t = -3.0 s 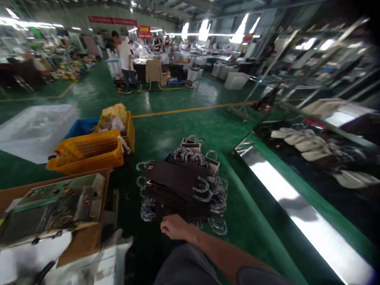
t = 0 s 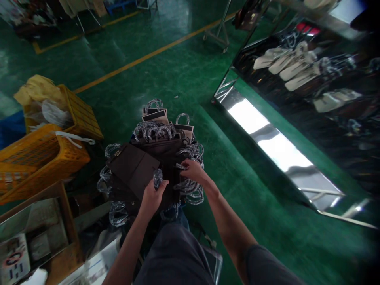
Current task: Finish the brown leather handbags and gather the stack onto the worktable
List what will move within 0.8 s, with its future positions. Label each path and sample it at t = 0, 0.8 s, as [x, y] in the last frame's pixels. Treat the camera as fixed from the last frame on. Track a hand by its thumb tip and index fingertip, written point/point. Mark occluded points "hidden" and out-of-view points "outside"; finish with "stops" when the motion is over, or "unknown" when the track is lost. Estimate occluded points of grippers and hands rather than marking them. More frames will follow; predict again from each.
bunch of brown leather handbag panels: [135, 169] [125, 175]
bunch of brown leather handbag panels: [167, 173] [165, 181]
left hand: [165, 181]/[166, 182] [139, 199]/[140, 199]

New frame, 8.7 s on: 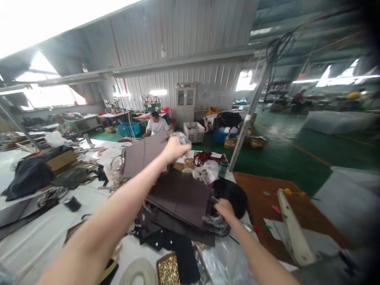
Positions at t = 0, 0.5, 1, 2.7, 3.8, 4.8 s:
bunch of brown leather handbag panels: [145, 154] [184, 184] [190, 185] hidden hidden hidden
bunch of brown leather handbag panels: [181, 196] [192, 202] [203, 194] hidden hidden hidden
left hand: [190, 147]/[189, 151] [220, 201]/[215, 199] [214, 221]/[214, 217] unknown

